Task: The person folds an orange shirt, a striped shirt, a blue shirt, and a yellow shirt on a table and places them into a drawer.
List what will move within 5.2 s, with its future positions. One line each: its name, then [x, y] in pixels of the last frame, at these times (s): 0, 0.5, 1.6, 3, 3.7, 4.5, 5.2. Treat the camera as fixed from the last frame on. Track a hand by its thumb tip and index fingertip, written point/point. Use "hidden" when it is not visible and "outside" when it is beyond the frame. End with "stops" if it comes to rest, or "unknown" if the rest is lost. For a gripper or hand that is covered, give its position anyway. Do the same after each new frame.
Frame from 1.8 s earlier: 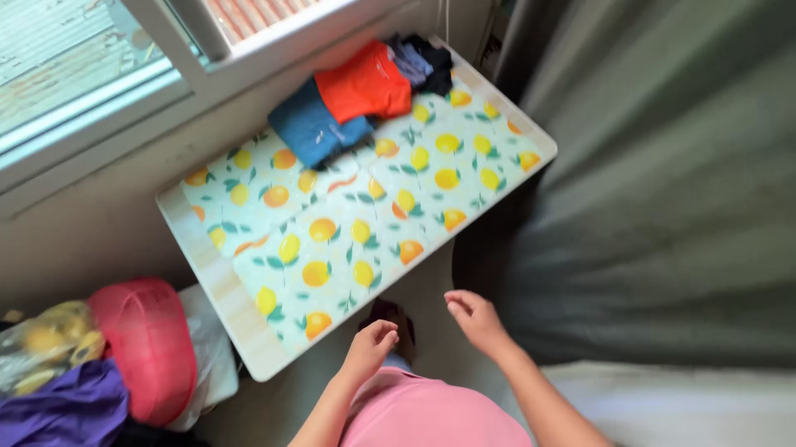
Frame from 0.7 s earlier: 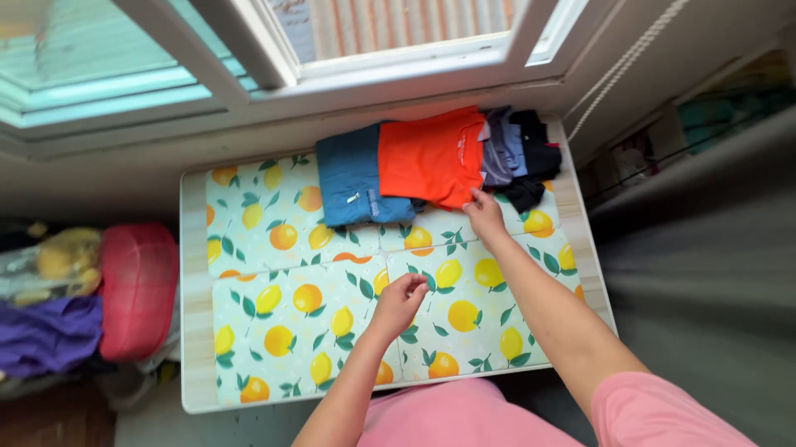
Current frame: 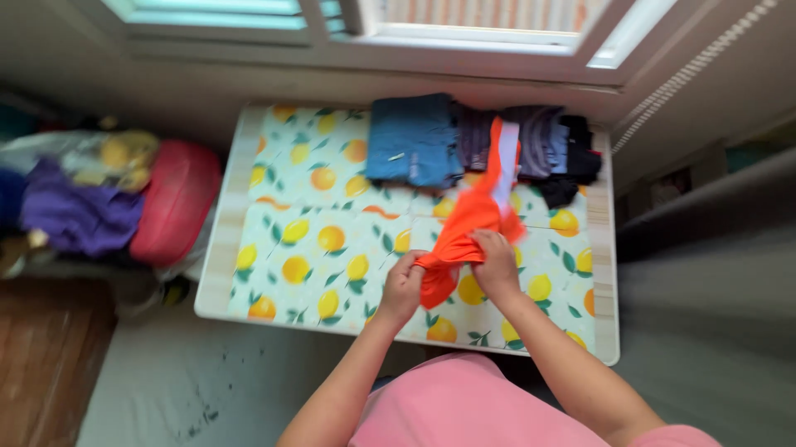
orange shirt with white side panels: [475, 223] outside outside outside outside outside [442, 396]
left hand: [422, 266]/[431, 259] outside outside outside outside outside [297, 393]/[304, 391]
right hand: [471, 255]/[471, 231] [354, 443]/[350, 432] outside outside outside outside [472, 259]/[478, 248]

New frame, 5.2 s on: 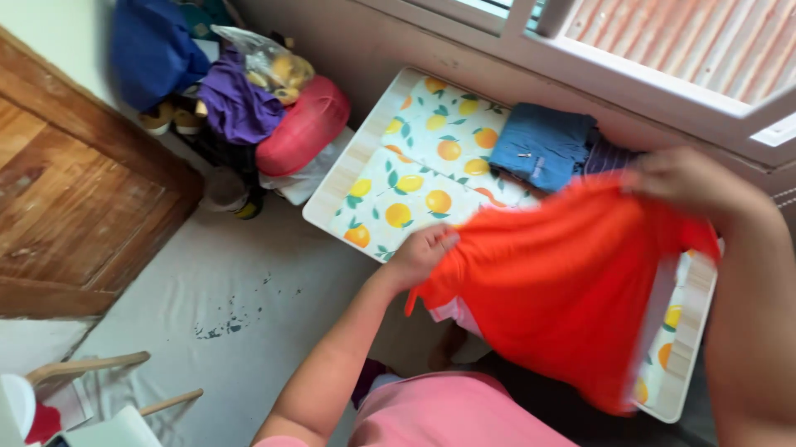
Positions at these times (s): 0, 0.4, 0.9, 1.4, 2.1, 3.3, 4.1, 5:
orange shirt with white side panels: [566, 279] [491, 187] [481, 175] [475, 161] [461, 164] [474, 157] [480, 147] [472, 141]
left hand: [453, 239]/[451, 244] [395, 191]/[395, 190] [395, 194]/[395, 196] [424, 129]/[423, 114] [422, 121]/[421, 95] [380, 182]/[386, 177] [398, 157]/[397, 153] [419, 168]/[418, 143]
right hand: [626, 184]/[628, 182] [501, 211]/[513, 189] [517, 262]/[525, 245] [512, 175]/[531, 156] [514, 146]/[537, 132] [524, 246]/[527, 237] [547, 195]/[547, 200] [482, 193]/[510, 177]

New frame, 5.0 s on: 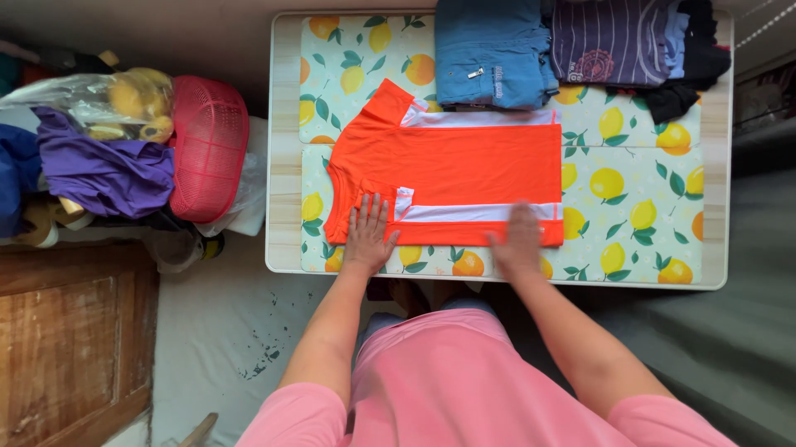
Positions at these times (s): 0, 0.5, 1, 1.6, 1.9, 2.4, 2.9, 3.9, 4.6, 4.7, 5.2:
orange shirt with white side panels: [450, 171] [456, 188] [454, 191] [448, 188] [442, 210] [453, 211] [438, 239] [447, 251] [428, 250] [428, 250] [436, 256]
left hand: [398, 234]/[384, 201] [380, 204]/[373, 179] [372, 238]/[373, 230] [343, 255]/[345, 244] [339, 273]/[340, 266] [373, 145]/[366, 129] [350, 218]/[348, 212] [369, 228]/[363, 215] [363, 251]/[357, 224] [363, 254]/[357, 226] [344, 242]/[346, 221]
right hand: [487, 237]/[514, 205] [422, 215]/[430, 194] [417, 239]/[409, 230] [554, 264]/[554, 256] [549, 284]/[548, 276] [544, 157]/[545, 139] [549, 230]/[548, 225] [402, 231]/[406, 226] [477, 246]/[497, 214] [487, 246]/[511, 214] [480, 254]/[502, 220]

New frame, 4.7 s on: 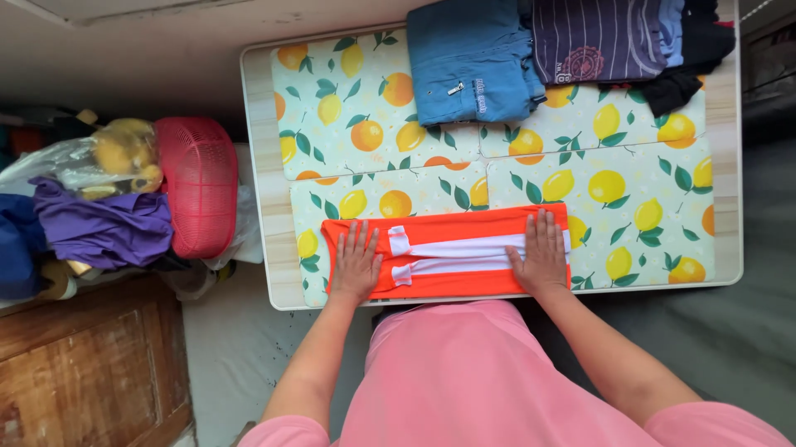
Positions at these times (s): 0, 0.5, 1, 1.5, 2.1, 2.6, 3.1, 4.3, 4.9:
orange shirt with white side panels: [448, 253] [455, 260] [464, 256] [491, 269] [514, 315] [511, 313] [496, 288] [516, 291] [467, 406]
left hand: [381, 258]/[375, 230] [363, 247]/[364, 226] [336, 252]/[366, 243] [376, 275]/[383, 269] [536, 282]/[532, 262] [528, 276]/[525, 252] [476, 293]/[459, 257] [470, 293]/[448, 281] [424, 423]/[414, 416]
right hand: [507, 250]/[532, 218] [501, 259]/[523, 224] [352, 316]/[345, 280] [396, 324]/[386, 300] [564, 339]/[549, 314] [562, 332]/[575, 313] [511, 295]/[535, 259] [558, 296]/[576, 287] [497, 406]/[492, 381]

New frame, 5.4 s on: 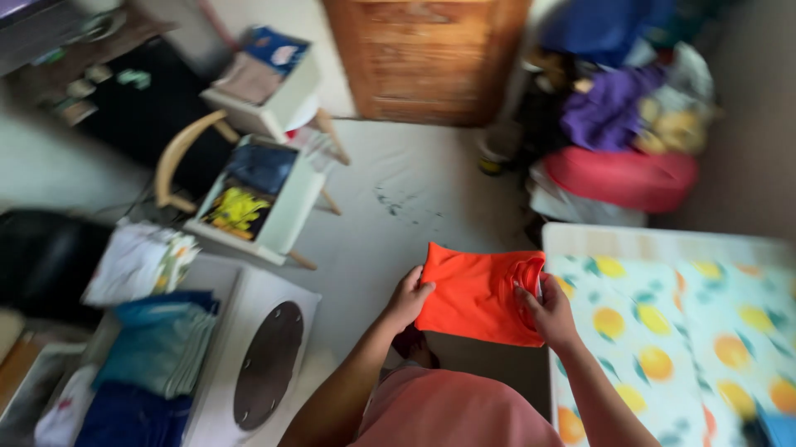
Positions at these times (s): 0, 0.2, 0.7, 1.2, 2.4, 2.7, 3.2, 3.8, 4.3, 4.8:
orange shirt with white side panels: [480, 294] [433, 253] [401, 159] [379, 93] [290, 25] [273, 13] [224, 12] [194, 33] [185, 54] [182, 66]
left hand: [434, 281]/[435, 271] [389, 249]/[390, 240] [360, 166]/[359, 161] [343, 110]/[342, 107] [266, 43]/[266, 45] [252, 36]/[255, 43] [220, 43]/[222, 47] [213, 54]/[214, 62] [217, 69]/[219, 76] [220, 75]/[212, 84]
right hand: [520, 287]/[523, 276] [470, 239]/[471, 230] [431, 136]/[431, 134] [401, 68]/[400, 67] [305, 8]/[308, 9] outside outside [181, 17]/[174, 23] [167, 45]/[163, 52] [180, 59]/[167, 65]

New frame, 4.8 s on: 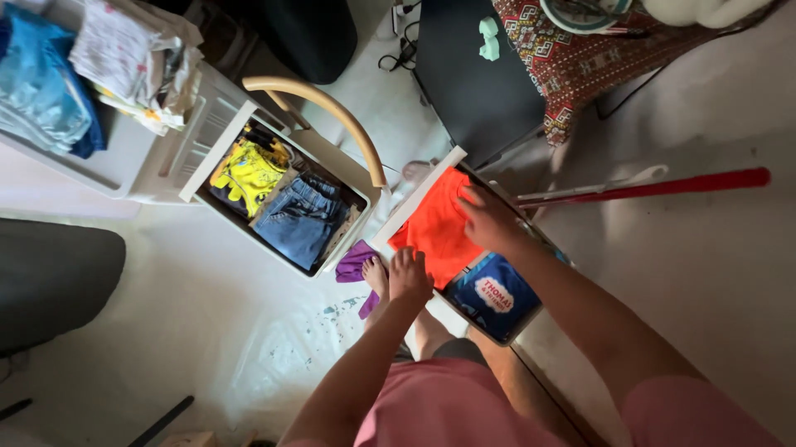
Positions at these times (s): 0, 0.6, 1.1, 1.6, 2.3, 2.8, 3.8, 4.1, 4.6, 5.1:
orange shirt with white side panels: [440, 228] [447, 223] [471, 247] [471, 247] hidden hidden hidden hidden hidden hidden
left hand: [427, 274]/[418, 254] [429, 255]/[423, 238] [375, 368]/[364, 344] outside outside outside outside outside outside outside
right hand: [469, 220]/[461, 194] [468, 221]/[455, 183] [445, 304]/[441, 272] outside outside outside outside outside outside outside

